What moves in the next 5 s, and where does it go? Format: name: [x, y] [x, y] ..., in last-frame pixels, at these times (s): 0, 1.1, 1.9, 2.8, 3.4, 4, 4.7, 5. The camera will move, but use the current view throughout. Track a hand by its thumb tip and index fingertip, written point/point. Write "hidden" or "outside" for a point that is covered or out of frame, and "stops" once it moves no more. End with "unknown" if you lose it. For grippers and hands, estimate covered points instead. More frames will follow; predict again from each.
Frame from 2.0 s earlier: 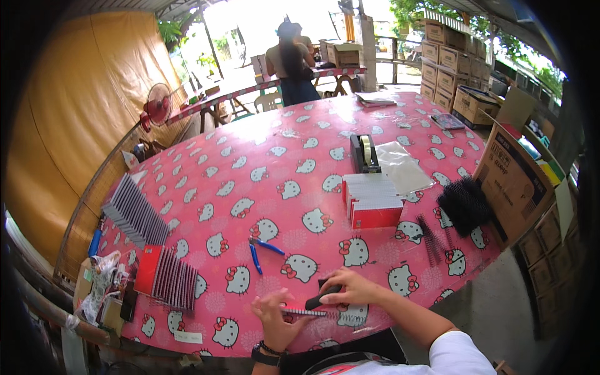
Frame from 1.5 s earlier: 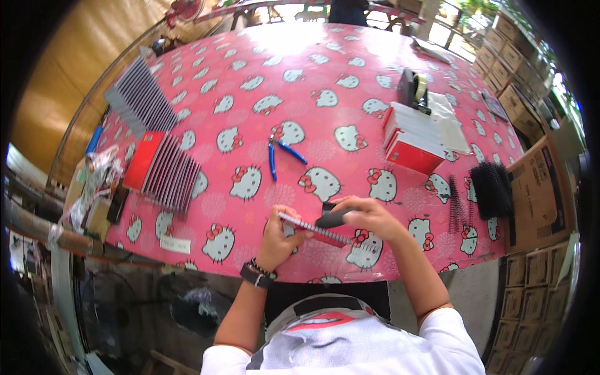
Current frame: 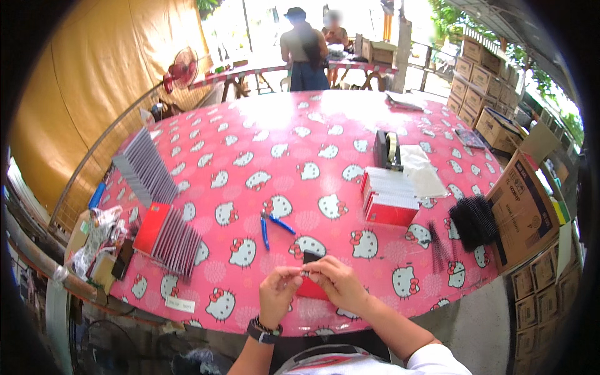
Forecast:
black rubber pad: [311, 257] [311, 276] [296, 261] stops
red notebook: [310, 286] [197, 252] [154, 223] [150, 227] stops
red notebook: [391, 215] [391, 215] [390, 213] [337, 287] [322, 289] [316, 288] [320, 284] [321, 287]
black spiral coil: hidden hidden hidden hidden hidden [355, 274] [357, 282] [359, 287]
left hand: [299, 278]/[298, 273] [159, 250]/[164, 248] [163, 240]/[155, 232] [322, 289]/[335, 279] [305, 295]/[321, 280] [315, 288]/[317, 281] [327, 288]/[324, 281] [330, 289]/[324, 283]
right hand: [313, 277]/[307, 268] [315, 295]/[311, 260] [397, 215]/[398, 205] [391, 246]/[394, 240] [445, 225]/[441, 217] [356, 281]/[351, 272] [352, 286]/[346, 279] [352, 288]/[351, 281]

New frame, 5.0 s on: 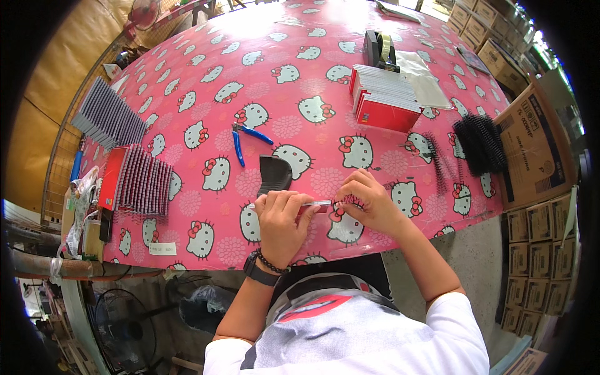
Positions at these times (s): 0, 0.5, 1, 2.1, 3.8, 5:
black rubber pad: [275, 173] [275, 173] [273, 181] [339, 217] [305, 192] [316, 167]
red notebook: [305, 205] [302, 209] [291, 215] [299, 221] [302, 222] [288, 221]
black spiral coil: [351, 204] [349, 206] [366, 226] [360, 232] [315, 219] [283, 207]
left hand: [316, 207]/[309, 201] [327, 211]/[317, 199] [326, 226]/[320, 215] [307, 226]/[301, 216] [296, 221]/[283, 209] [297, 207]/[283, 198]
right hand: [342, 205]/[340, 197] [340, 205]/[332, 182] [285, 199]/[262, 172] [353, 224]/[328, 216] [314, 202]/[302, 197] [291, 207]/[296, 195]

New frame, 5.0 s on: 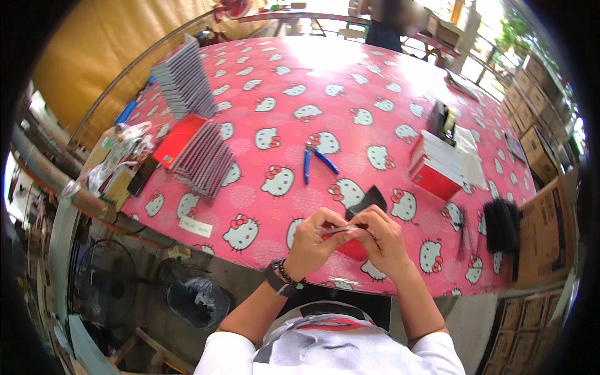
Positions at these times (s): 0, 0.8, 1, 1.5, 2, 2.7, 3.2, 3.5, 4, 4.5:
black rubber pad: [368, 202] [368, 202] [368, 202] [368, 202] [368, 202] [368, 202] [368, 202] [368, 202] [367, 208] [376, 222]
red notebook: [346, 242] [178, 125] [191, 134] stops
red notebook: [435, 182] [435, 182] [433, 178] [363, 230] [362, 242] [355, 241] [352, 241] [350, 242] [337, 245] [343, 255]
black spiral coil: hidden hidden hidden hidden hidden [403, 226] [390, 247] [386, 254] [390, 265] [381, 277]
left hand: [352, 233]/[343, 223] [206, 106]/[203, 99] [215, 124]/[201, 104] [310, 176]/[307, 134] [344, 244]/[365, 232] [352, 243]/[357, 232] [351, 242]/[357, 235] [351, 246]/[357, 236] [367, 266]/[366, 250] [356, 262]/[355, 249]
right hand: [350, 232]/[357, 223] [410, 191]/[412, 180] [441, 178]/[444, 170] [380, 230]/[384, 225] [463, 218]/[462, 215] [391, 228]/[392, 218] [380, 248]/[376, 237] [376, 256]/[372, 243] [365, 227]/[370, 194] [369, 237]/[371, 214]

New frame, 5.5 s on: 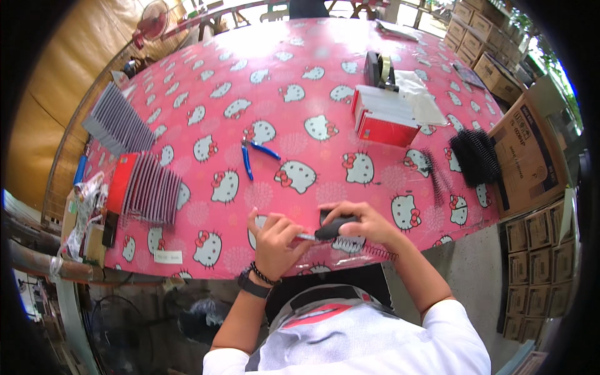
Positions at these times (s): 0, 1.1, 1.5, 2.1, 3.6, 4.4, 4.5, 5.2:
black rubber pad: [335, 224] [332, 243] [325, 243] [337, 200] [326, 218] [306, 214] [310, 213] [293, 215]
black spiral coil: [361, 247] [338, 227] [335, 223] [344, 237] [326, 248] [310, 236] stops
left hand: [310, 242]/[301, 233] [309, 231]/[295, 225] [305, 230]/[292, 224] [315, 239]/[312, 224] [299, 247]/[292, 239] [298, 238]/[276, 225] stops
right hand: [344, 231]/[327, 227] [335, 258]/[320, 245] [333, 265]/[316, 252] [338, 213]/[334, 192] [332, 231]/[322, 222] [322, 228]/[308, 223] [314, 222]/[308, 215] [302, 220]/[289, 216]

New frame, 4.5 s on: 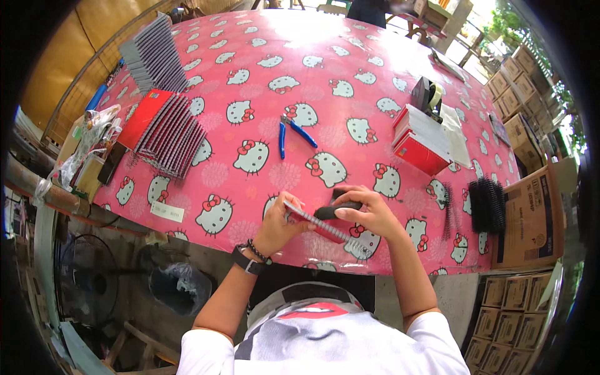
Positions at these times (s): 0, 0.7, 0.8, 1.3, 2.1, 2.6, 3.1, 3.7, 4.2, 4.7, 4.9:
black rubber pad: [337, 206] [324, 203] [324, 195] [340, 188] stops
red notebook: [314, 223] [317, 226] [321, 223] [327, 213] [314, 212] [138, 104] [149, 103] [142, 110] stops
red notebook: [420, 157] [420, 157] [420, 157] [420, 157] [420, 157] [420, 157] [415, 150] [340, 219] [319, 212] [322, 217] [321, 217]
black spiral coil: [329, 229] [328, 228] [328, 224] [334, 200] [306, 198] hidden hidden hidden hidden hidden hidden
black spiral coil: hidden hidden hidden hidden hidden hidden hidden hidden [444, 213] [373, 217] [369, 217]
left hand: [314, 229]/[297, 208] [314, 226]/[299, 206] [314, 223]/[300, 205] [321, 206]/[313, 197] [313, 203]/[307, 193] [120, 122]/[110, 121] [157, 124]/[148, 112] [337, 230]/[351, 207] [300, 216]/[319, 205] [319, 217]/[326, 209] [320, 216]/[327, 210]
right hand: [342, 217]/[334, 208] [334, 210]/[319, 203] [329, 205]/[324, 188] [327, 208]/[328, 189] [315, 202]/[320, 191] [378, 163]/[390, 138] [429, 150]/[431, 145] [338, 227]/[339, 216] [453, 200]/[456, 196] [372, 223]/[368, 209] [366, 221]/[361, 209]

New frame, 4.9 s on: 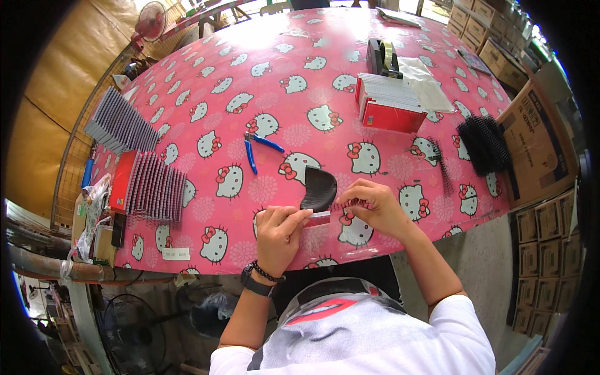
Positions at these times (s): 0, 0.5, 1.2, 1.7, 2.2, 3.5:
black rubber pad: [319, 188] [319, 188] [316, 190] [327, 191] [331, 215] [300, 222]
red notebook: [306, 220] [305, 217] [292, 230] [298, 233] stops
black spiral coil: [352, 204] [353, 211] [355, 228] [364, 234] [350, 238] [322, 235]
left hand: [305, 220]/[308, 212] [323, 227]/[320, 211] [328, 233]/[322, 222] [322, 235]/[309, 224] [312, 235]/[302, 224] [299, 233]/[279, 220]
right hand: [353, 209]/[341, 200] [345, 219]/[334, 201] [324, 213]/[313, 180] [333, 210]/[325, 187] [335, 227]/[325, 217] [303, 219]/[299, 209]

